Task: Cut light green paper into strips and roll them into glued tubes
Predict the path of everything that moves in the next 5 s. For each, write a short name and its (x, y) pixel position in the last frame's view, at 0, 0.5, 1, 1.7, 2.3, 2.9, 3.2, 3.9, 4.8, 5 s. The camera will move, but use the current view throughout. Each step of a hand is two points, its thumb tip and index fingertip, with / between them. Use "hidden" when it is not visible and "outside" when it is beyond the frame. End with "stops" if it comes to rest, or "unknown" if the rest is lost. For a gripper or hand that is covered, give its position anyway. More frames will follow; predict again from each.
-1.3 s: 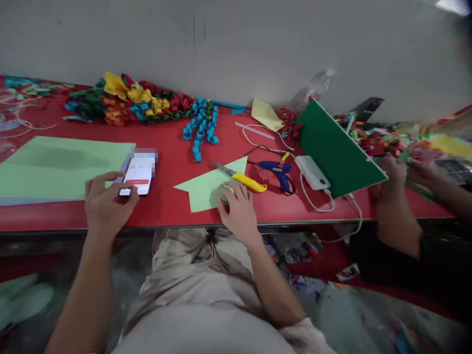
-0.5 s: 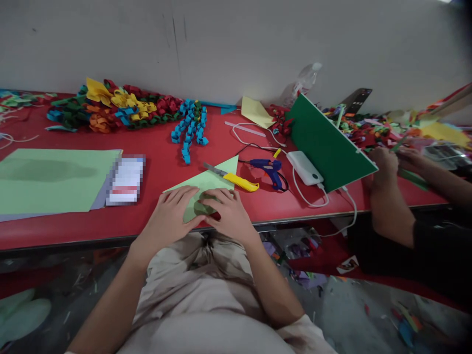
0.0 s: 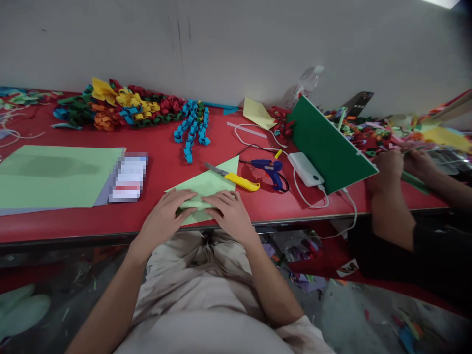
light green paper sheet: (212, 179) (212, 179) (212, 179) (181, 150) (214, 184) (207, 213) (220, 212) (244, 188) (236, 181) (233, 180)
yellow-handled knife: (235, 178) (235, 178) (228, 176) (241, 184) (267, 201) stops
left hand: (195, 209)/(197, 194) (175, 202)/(185, 197) (174, 198)/(190, 192) (146, 155)/(142, 155) (181, 216)/(175, 190) (167, 219)/(168, 225) (119, 218)/(115, 201) (139, 197)/(113, 172) (138, 199)/(125, 183) (134, 197)/(114, 182)
right hand: (206, 210)/(202, 199) (209, 208)/(206, 189) (236, 191)/(229, 179) (250, 192)/(248, 183) (218, 191)/(219, 188) (243, 218)/(238, 216) (248, 215)/(245, 206) (256, 188)/(261, 180) (255, 192)/(257, 182) (255, 192)/(255, 183)

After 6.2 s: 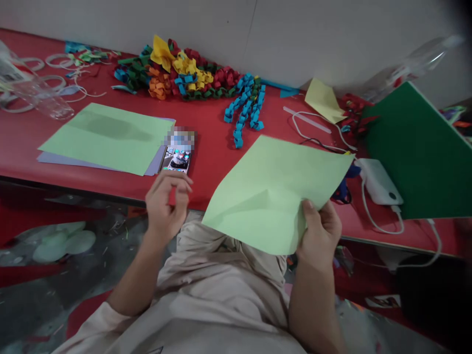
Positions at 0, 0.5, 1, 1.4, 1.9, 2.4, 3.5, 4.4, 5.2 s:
light green paper sheet: (274, 194) (265, 213) (251, 225) (254, 237) (240, 260) (248, 257) (248, 267) (258, 268) (261, 271)
smartphone: (178, 152) (178, 152) (178, 152) (178, 152) (178, 152) (181, 151) (193, 153) (205, 153) (205, 153)
left hand: (180, 182)/(186, 194) (189, 196)/(195, 206) (209, 208)/(209, 213) (213, 215)/(213, 220) (207, 216)/(212, 205) (186, 173)/(180, 151) (199, 173)/(181, 142) (213, 174)/(193, 140) (207, 159)/(195, 128)
right hand: (305, 200)/(305, 192) (297, 214)/(296, 205) (288, 222)/(284, 212) (280, 238)/(275, 227) (279, 226)/(272, 223) (287, 223)/(281, 216) (286, 229)/(279, 223) (298, 230)/(290, 223) (301, 233)/(296, 227)

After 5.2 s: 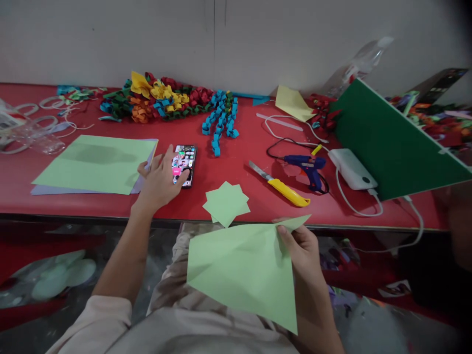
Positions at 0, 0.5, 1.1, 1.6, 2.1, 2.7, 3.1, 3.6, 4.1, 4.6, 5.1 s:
light green paper sheet: (245, 269) (242, 265) (230, 244) (238, 225) (228, 241) (229, 199) (232, 211) (228, 221) (223, 225) (223, 230) (229, 223)
left hand: (185, 171)/(171, 145) (165, 179)/(185, 158) (207, 206)/(209, 197) (206, 211)/(206, 208) (193, 211)/(201, 209) (198, 209)/(196, 208) (203, 221)/(195, 199) (198, 214)/(189, 188) (190, 208)/(191, 207) (190, 210)/(194, 208) (174, 160)/(176, 147)
right hand: (278, 227)/(274, 221) (278, 221)/(272, 217) (271, 215)/(262, 204) (274, 209)/(267, 196) (277, 235)/(264, 221) (268, 218)/(267, 217) (266, 218)/(265, 209) (261, 220)/(263, 200) (262, 213)/(261, 202) (259, 216)/(256, 212) (266, 210)/(263, 207)

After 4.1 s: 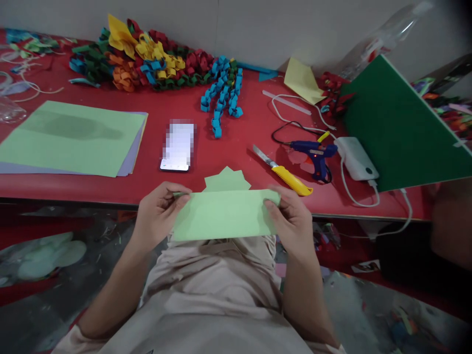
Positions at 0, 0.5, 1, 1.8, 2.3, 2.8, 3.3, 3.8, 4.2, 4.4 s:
light green paper sheet: (224, 214) (224, 220) (229, 211) (233, 213) (237, 208) (236, 208) (241, 181) (236, 188) stops
left hand: (189, 195)/(189, 193) (188, 197)/(192, 195) (168, 139)/(171, 123) (191, 171)/(199, 154) (203, 183)/(204, 174) (201, 184)/(202, 176) (199, 191)/(206, 195) (225, 187)/(232, 183) (226, 183)/(235, 171) (227, 182)/(235, 170)
right hand: (267, 203)/(265, 190) (263, 206)/(260, 201) (271, 200)/(267, 196) (281, 204)/(277, 200) (284, 199)/(281, 187) (286, 197)/(280, 190) (289, 196)/(280, 198) (257, 199)/(250, 188) (247, 188)/(243, 173) (247, 186)/(242, 170)

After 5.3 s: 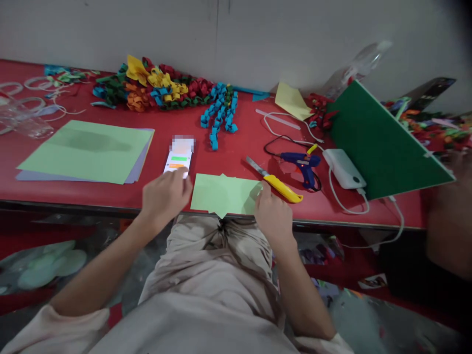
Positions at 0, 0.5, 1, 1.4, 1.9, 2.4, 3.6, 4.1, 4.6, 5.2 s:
light green paper sheet: (225, 195) (226, 193) (235, 194) (234, 195) (227, 194) (227, 194) (225, 196) (256, 136) (230, 177) (231, 174)
left hand: (185, 179)/(184, 173) (160, 186)/(160, 171) (229, 197)/(232, 186) (226, 183)/(231, 175) (176, 171)/(176, 165) (169, 187)/(173, 176) (168, 183)/(173, 174) (168, 183)/(172, 174) (167, 181)/(171, 174) (171, 183)/(172, 175)
right hand: (262, 194)/(265, 182) (262, 194)/(265, 182) (258, 192)/(262, 180) (272, 205)/(266, 196) (258, 215)/(254, 203) (267, 218)/(262, 208) (242, 216)/(236, 207) (277, 174)/(277, 165) (247, 175)/(248, 168) (243, 174)/(245, 172)

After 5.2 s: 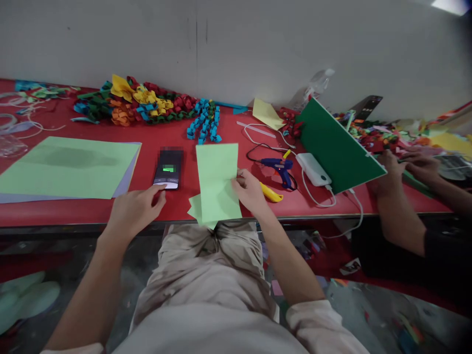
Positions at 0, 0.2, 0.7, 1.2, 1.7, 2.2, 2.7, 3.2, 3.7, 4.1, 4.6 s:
light green paper sheet: (219, 182) (214, 183) (216, 193) (211, 187) (214, 182) (217, 181) (218, 177) (219, 180) (218, 181) (224, 160) (222, 177)
left hand: (162, 194)/(162, 187) (165, 193)/(162, 189) (167, 190)/(161, 192) (166, 192)/(161, 191) (188, 182)/(191, 162) (213, 163)/(211, 162) (216, 160)/(212, 159) (218, 159)/(213, 163) (221, 161)/(220, 163) (216, 160)/(210, 146) (215, 160)/(211, 158)
right hand: (230, 182)/(232, 180) (226, 181)/(228, 179) (228, 182)/(223, 182) (221, 180)/(218, 180) (218, 183)/(213, 169) (237, 172)/(219, 166) (228, 160)/(224, 161) (226, 162)/(224, 167) (231, 165)/(227, 171) (243, 158)/(239, 161) (238, 164)/(237, 164)

